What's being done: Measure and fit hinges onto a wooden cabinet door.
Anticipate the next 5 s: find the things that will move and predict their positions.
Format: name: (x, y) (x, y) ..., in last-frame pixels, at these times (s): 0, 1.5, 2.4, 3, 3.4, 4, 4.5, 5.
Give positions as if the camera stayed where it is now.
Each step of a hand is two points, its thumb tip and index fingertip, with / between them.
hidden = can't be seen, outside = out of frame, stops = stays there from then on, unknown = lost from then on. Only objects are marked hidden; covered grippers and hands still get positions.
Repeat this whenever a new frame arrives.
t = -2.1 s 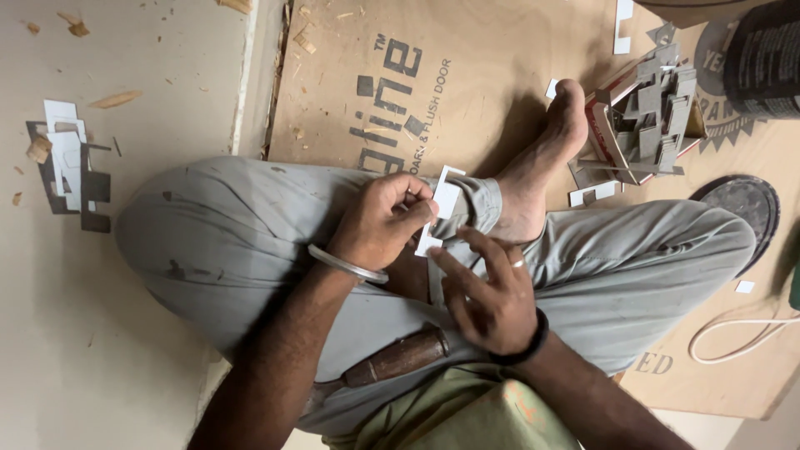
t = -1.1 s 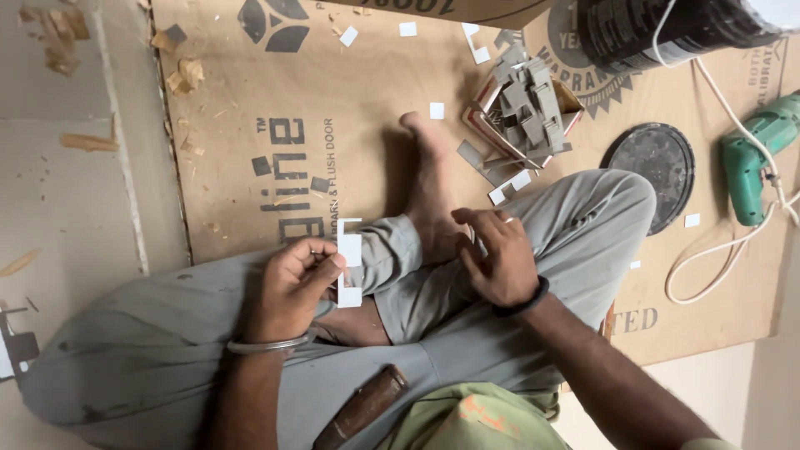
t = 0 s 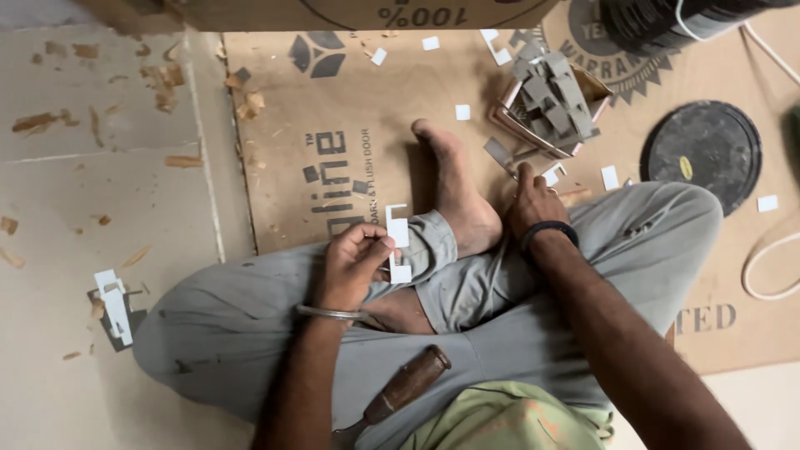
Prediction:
white notched laminate shim: (398, 243) (402, 237) (406, 241) (416, 224) (402, 229) (403, 243) (402, 229) (347, 239)
white notched laminate shim: (551, 175) (413, 232) (418, 238) hidden hidden hidden hidden hidden
left hand: (390, 242)/(390, 238) (391, 244)/(396, 238) (398, 250)/(400, 238) (408, 253)/(410, 239) (396, 246)/(395, 234) (398, 247)/(396, 236) (392, 235)/(393, 229) (356, 254)/(356, 244)
right hand: (518, 199)/(523, 171) (415, 289)/(399, 255) (413, 288)/(409, 256) (417, 237)/(442, 190) (410, 243)/(444, 181) (404, 281)/(407, 198) (578, 139)/(635, 77) outside

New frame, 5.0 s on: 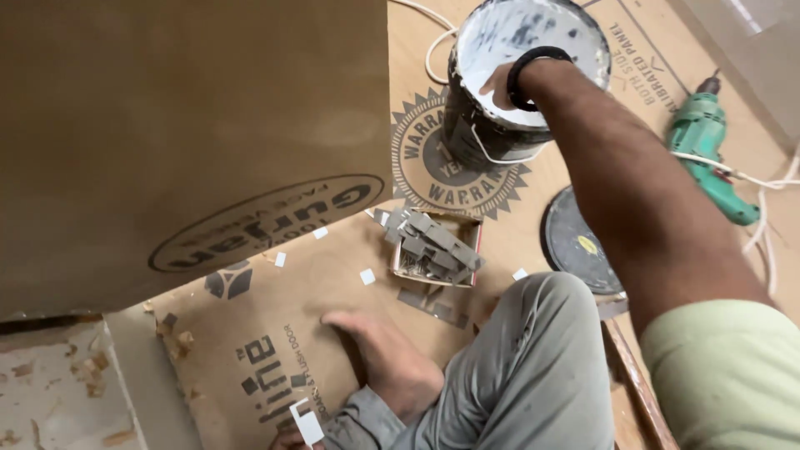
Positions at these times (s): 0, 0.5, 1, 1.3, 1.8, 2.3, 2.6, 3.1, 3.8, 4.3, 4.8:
white notched laminate shim: (308, 426) (313, 432) (313, 431) (363, 442) outside outside outside (352, 449) outside outside outside
left hand: (319, 440)/(319, 426) (307, 446)/(309, 432) (299, 449)/(303, 432) outside/(352, 443) outside outside outside outside/(344, 449) outside outside outside
right hand: (517, 99)/(485, 88) (518, 86)/(491, 92) (521, 269)/(505, 250) outside outside outside outside outside (423, 385)/(410, 343) (419, 389)/(409, 345) (419, 391)/(409, 347)

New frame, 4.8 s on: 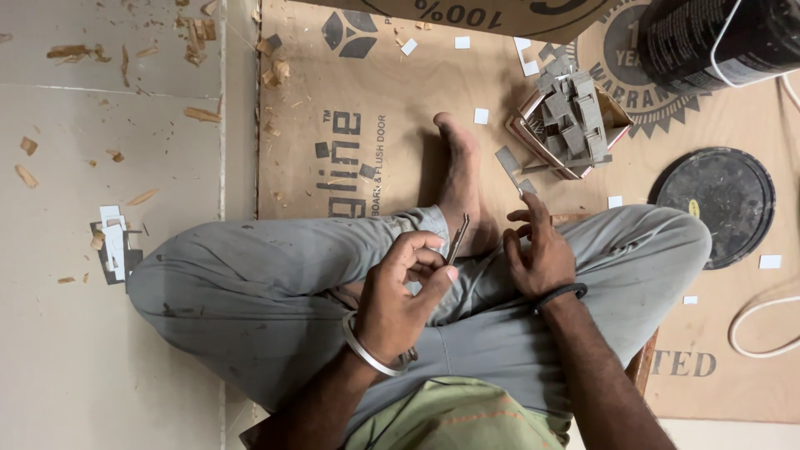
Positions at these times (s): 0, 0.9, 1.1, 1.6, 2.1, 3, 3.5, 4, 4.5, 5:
white notched laminate shim: (456, 241) (331, 183) (333, 180) (340, 184) (350, 180) (373, 189) (372, 189) (373, 187) (373, 187) (383, 192)
white notched laminate shim: (526, 56) (526, 56) (526, 56) (500, 80) (491, 102) (479, 108) (491, 105) (502, 110) (509, 140) (360, 183)
red cardboard box of grey laminate pieces: (569, 122) (579, 119) (596, 115) (586, 123) stops
left hand: (453, 274)/(441, 244) (335, 195)/(314, 170) (334, 194)/(314, 171) (342, 195)/(318, 173) (347, 193)/(331, 169) (371, 204)/(353, 173) (371, 203)/(353, 173) (372, 202)/(353, 171) (372, 201)/(352, 172) (381, 207)/(363, 170)
right hand: (508, 236)/(526, 193) (492, 148)/(513, 95) (509, 137)/(535, 87) (498, 139)/(513, 97) (489, 131)/(515, 102) (498, 135)/(516, 99) (503, 132)/(526, 104) (511, 138)/(524, 113) (498, 161)/(524, 136) (390, 226)/(398, 195)

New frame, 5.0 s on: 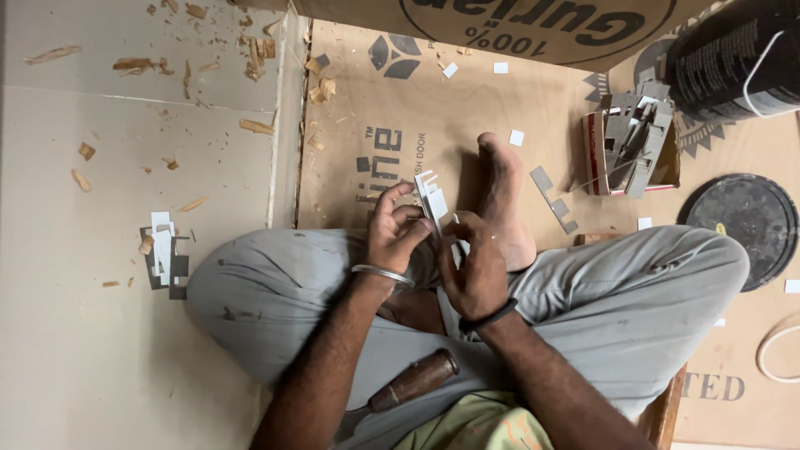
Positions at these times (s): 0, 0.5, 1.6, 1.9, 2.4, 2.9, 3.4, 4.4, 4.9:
white notched laminate shim: (431, 209) (435, 207) (436, 209) (434, 209) (431, 211) (431, 221) (451, 254) (471, 265) (472, 266)
left hand: (430, 224)/(411, 186) (434, 226)/(418, 188) (429, 214)/(421, 191) (433, 218)/(423, 195) (432, 220)/(423, 199) (423, 223)/(420, 211) (429, 245)/(438, 242) (456, 279)/(461, 273) (459, 282)/(462, 275)
right hand: (445, 245)/(459, 216) (443, 238)/(464, 207) (443, 245)/(474, 208) (445, 245)/(473, 208) (442, 243)/(467, 212) (472, 251)/(497, 212) (469, 301)/(462, 243) (494, 277)/(473, 218) (497, 273)/(478, 227)

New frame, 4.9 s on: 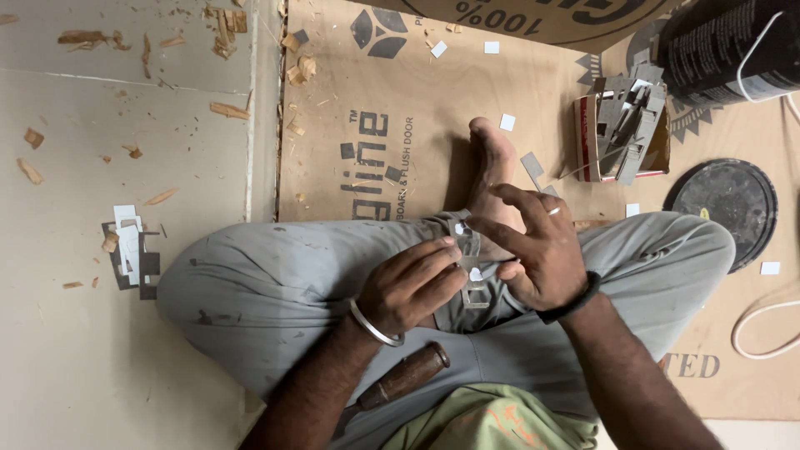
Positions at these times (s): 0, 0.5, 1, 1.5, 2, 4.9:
white notched laminate shim: (469, 260) (461, 253) (458, 253) (468, 261) (384, 208) hidden
left hand: (455, 277)/(459, 270) (447, 267)/(457, 255) (441, 269)/(454, 255) (450, 265)/(463, 260) (396, 222)/(397, 208) (391, 222)/(386, 211)
right hand: (497, 268)/(474, 219) (502, 320)/(487, 257) (475, 323)/(474, 270) (563, 237)/(586, 189) (703, 92)/(774, 67) unknown

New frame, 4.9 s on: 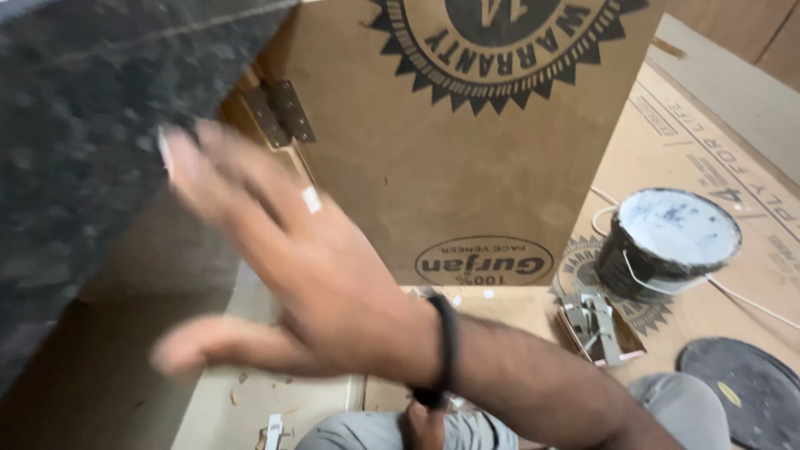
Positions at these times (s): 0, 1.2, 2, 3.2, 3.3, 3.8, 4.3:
white notched laminate shim: hidden (369, 416) (438, 371) (473, 449) outside outside outside
green electric drill: hidden outside hidden (631, 389) (721, 388) (795, 437) outside
left hand: (449, 440)/(444, 430) (364, 407)/(377, 402) (434, 374)/(430, 366) (457, 443)/(463, 437) outside outside outside
right hand: (204, 351)/(209, 223) outside unknown

